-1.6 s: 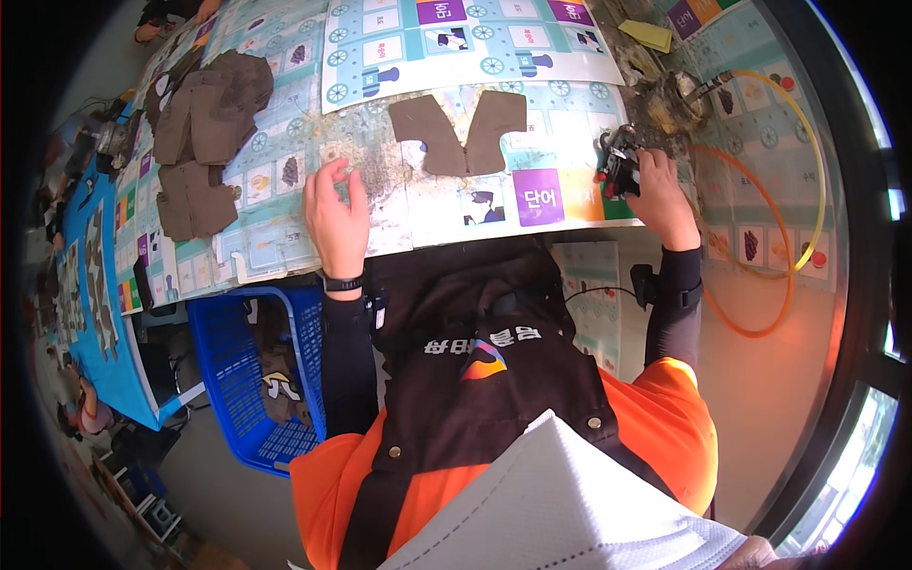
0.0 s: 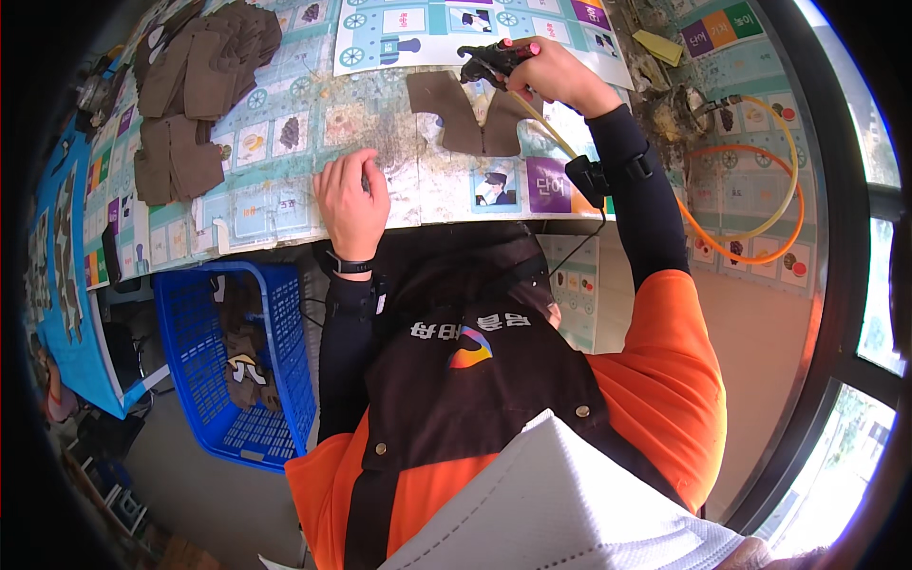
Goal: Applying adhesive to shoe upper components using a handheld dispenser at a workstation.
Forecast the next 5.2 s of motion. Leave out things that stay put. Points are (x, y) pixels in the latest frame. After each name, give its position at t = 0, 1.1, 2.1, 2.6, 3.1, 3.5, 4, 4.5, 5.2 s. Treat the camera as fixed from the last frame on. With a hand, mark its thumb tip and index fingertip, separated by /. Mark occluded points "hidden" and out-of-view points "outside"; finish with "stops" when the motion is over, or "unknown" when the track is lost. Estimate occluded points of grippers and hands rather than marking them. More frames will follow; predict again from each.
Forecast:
black adhesive spray gun: (494, 63) (511, 101) (526, 129) (536, 100) (555, 77) (545, 94) (534, 146) (614, 137) (618, 157)
brown V-shaped shoe upper: (479, 131) (479, 131) (479, 131) (479, 131) (479, 131) (479, 131) (479, 131) (479, 131) (476, 8)
left hand: (370, 162)/(375, 154) (372, 159)/(376, 152) (372, 162)/(377, 155) (373, 161)/(377, 152) (374, 160)/(378, 152) (374, 160)/(378, 151) (372, 161)/(377, 154) (457, 144)/(440, 140) (474, 35)/(475, 48)
right hand: (519, 84)/(525, 84) (544, 126)/(534, 113) (549, 151)/(539, 139) (560, 126)/(559, 130) (575, 108)/(580, 113) (565, 124)/(563, 125) (564, 175)/(549, 161) (617, 161)/(625, 138) (581, 175)/(585, 153)

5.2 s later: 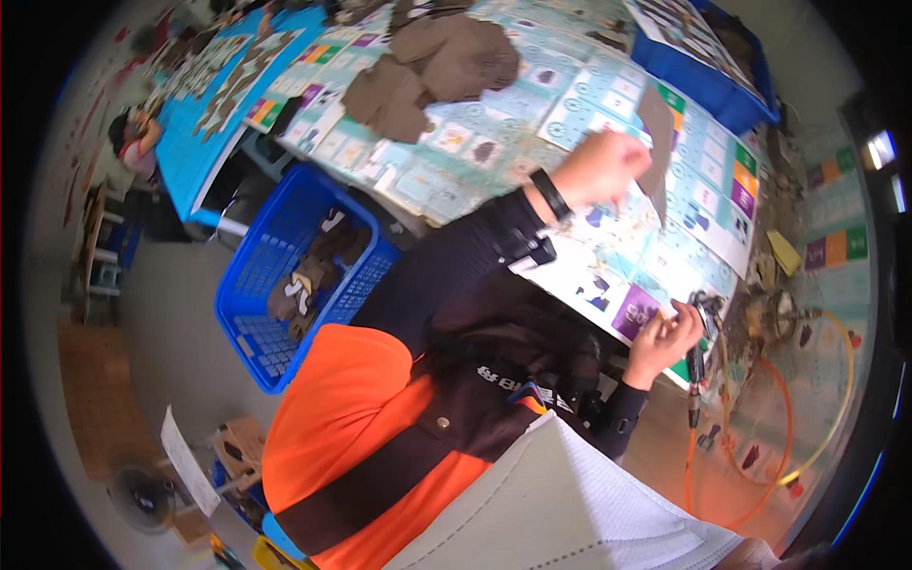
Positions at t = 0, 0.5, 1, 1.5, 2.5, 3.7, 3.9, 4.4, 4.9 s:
brown V-shaped shoe upper: (656, 145) (663, 88) (612, 80) (608, 74) stops
left hand: (644, 163)/(641, 174) (651, 82)/(649, 83) (593, 66)/(586, 75) (588, 57)/(585, 69) (400, 498)/(479, 525) (255, 552)/outside (122, 333)/(101, 315) (416, 96)/(392, 64) (403, 82)/(396, 71)

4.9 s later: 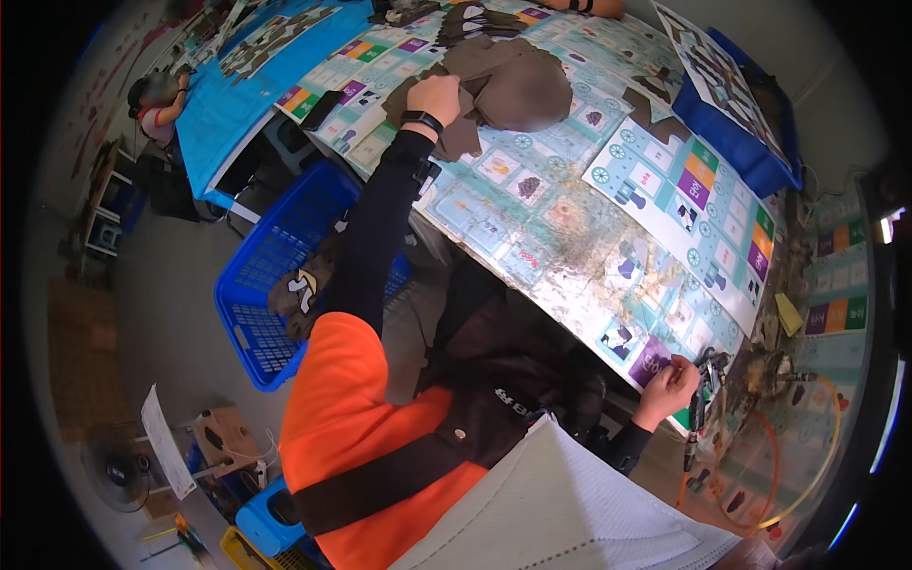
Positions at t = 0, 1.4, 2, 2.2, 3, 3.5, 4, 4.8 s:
brown V-shaped shoe upper: (447, 123) (653, 357) (660, 390) (660, 391) (663, 391) (665, 391) (666, 388) (673, 399)
colorful printed sheet: hidden hidden hidden hidden hidden outside (317, 17) (290, 164)
left hand: (454, 99)/(449, 86) (378, 81)/(397, 83) (295, 48)/(316, 65) (307, 45)/(328, 63) (317, 38)/(333, 55) (304, 12)/(322, 22) (320, 34)/(331, 48) (230, 223)/(225, 212)
right hand: (674, 369)/(673, 362) (674, 377)/(683, 369) (677, 399)/(690, 390) (678, 400)/(691, 390) (678, 400)/(692, 389) (682, 397)/(693, 390) (683, 395)/(695, 389) (688, 404)/(704, 389)

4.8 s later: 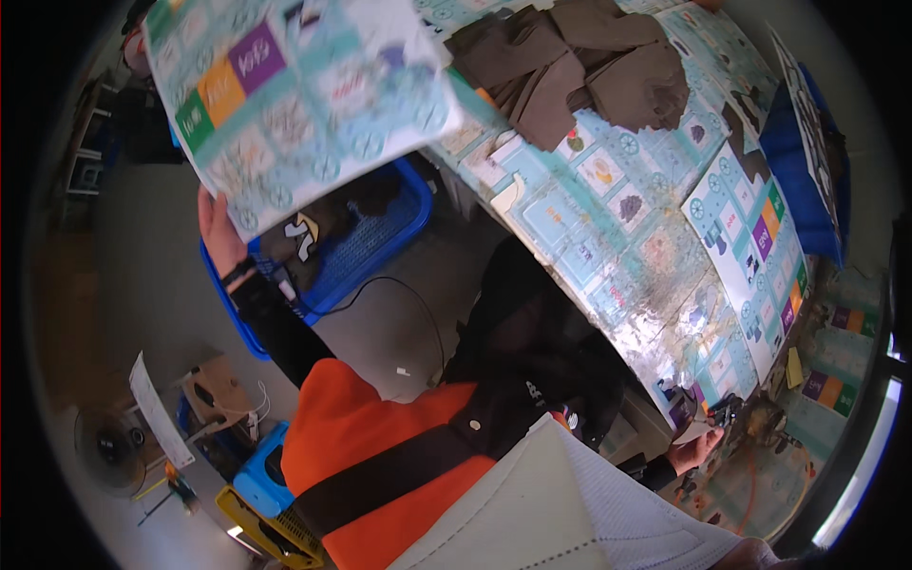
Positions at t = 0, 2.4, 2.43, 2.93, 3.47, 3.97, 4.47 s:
black adhesive spray gun: (724, 413) (724, 413) (724, 413) (725, 415) (727, 416) (756, 364) (752, 324)
brown V-shaped shoe upper: (691, 429) (680, 367) (681, 356) (684, 321) (694, 340) stops
colorful printed sheet: (299, 100) (511, 309) stops
left hand: (222, 194)/(214, 176) (695, 339)/(709, 317) (699, 325)/(712, 303) (706, 298)/(715, 273) (683, 313)/(692, 307) (656, 305)/(666, 305) (649, 306)/(655, 309)
right hand: (701, 436)/(717, 426) (738, 385)/(741, 375) (739, 373)/(742, 363) (731, 328)/(736, 319) (706, 433)/(729, 416) (746, 379)/(746, 364) (743, 333)/(741, 339)

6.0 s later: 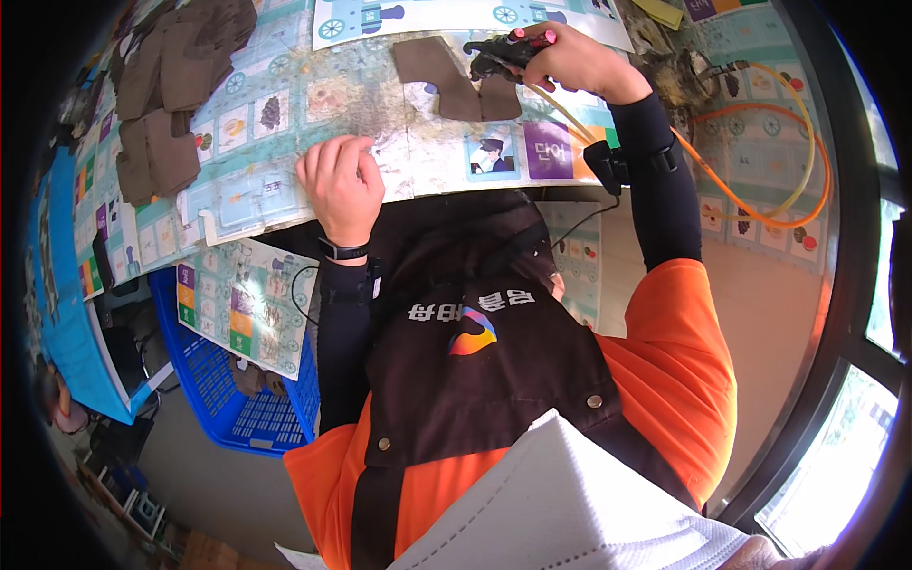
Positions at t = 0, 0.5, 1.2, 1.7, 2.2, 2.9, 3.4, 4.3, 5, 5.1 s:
black adhesive spray gun: (506, 57) (515, 77) (529, 87) (538, 56) (552, 36) (531, 102) (613, 88) (625, 112) stops
brown V-shaped shoe upper: (475, 98) (475, 98) (475, 98) (475, 98) (475, 98) (475, 98) (475, 98) outside outside outside
right hand: (534, 78)/(518, 57) (545, 105)/(533, 82) (549, 112)/(538, 90) (557, 87)/(556, 81) (564, 65)/(567, 62) (559, 127)/(547, 114) (615, 114)/(615, 89) (605, 138)/(609, 117) (600, 138)/(605, 119) (597, 138)/(602, 119)

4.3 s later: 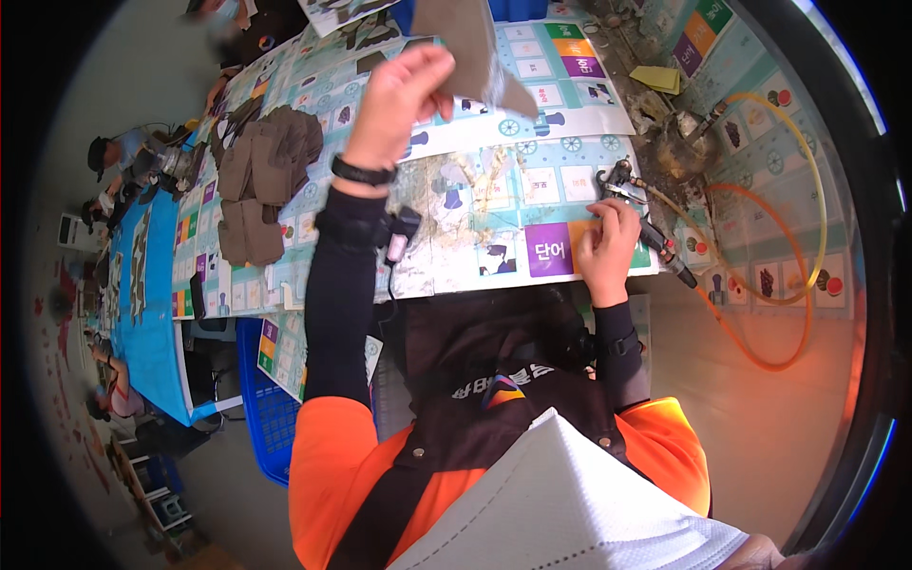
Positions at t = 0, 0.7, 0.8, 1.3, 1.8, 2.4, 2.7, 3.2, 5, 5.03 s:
brown V-shaped shoe upper: (477, 64) (442, 65) (442, 61) (468, 50) (454, 43) (445, 51) stops
brown shoe upper piece: hidden hidden hidden hidden hidden (249, 236) (249, 236) (246, 234) (250, 272) (251, 283)
left hand: (445, 67)/(455, 64) (451, 40)/(453, 41) (456, 39)/(457, 40) (475, 34)/(471, 35) (484, 43)/(490, 36) (219, 191)/(204, 189) (251, 239)/(229, 242) (272, 231)/(246, 238) (264, 279)/(258, 276) (254, 278)/(250, 277)
right hand: (600, 230)/(597, 210) (595, 231)/(594, 212) (593, 232)/(592, 213) (588, 236)/(588, 216) (588, 237)/(589, 219) (592, 234)/(589, 218) (596, 228)/(591, 217) (592, 224)/(589, 221) (583, 229)/(578, 226) (580, 229)/(575, 225)

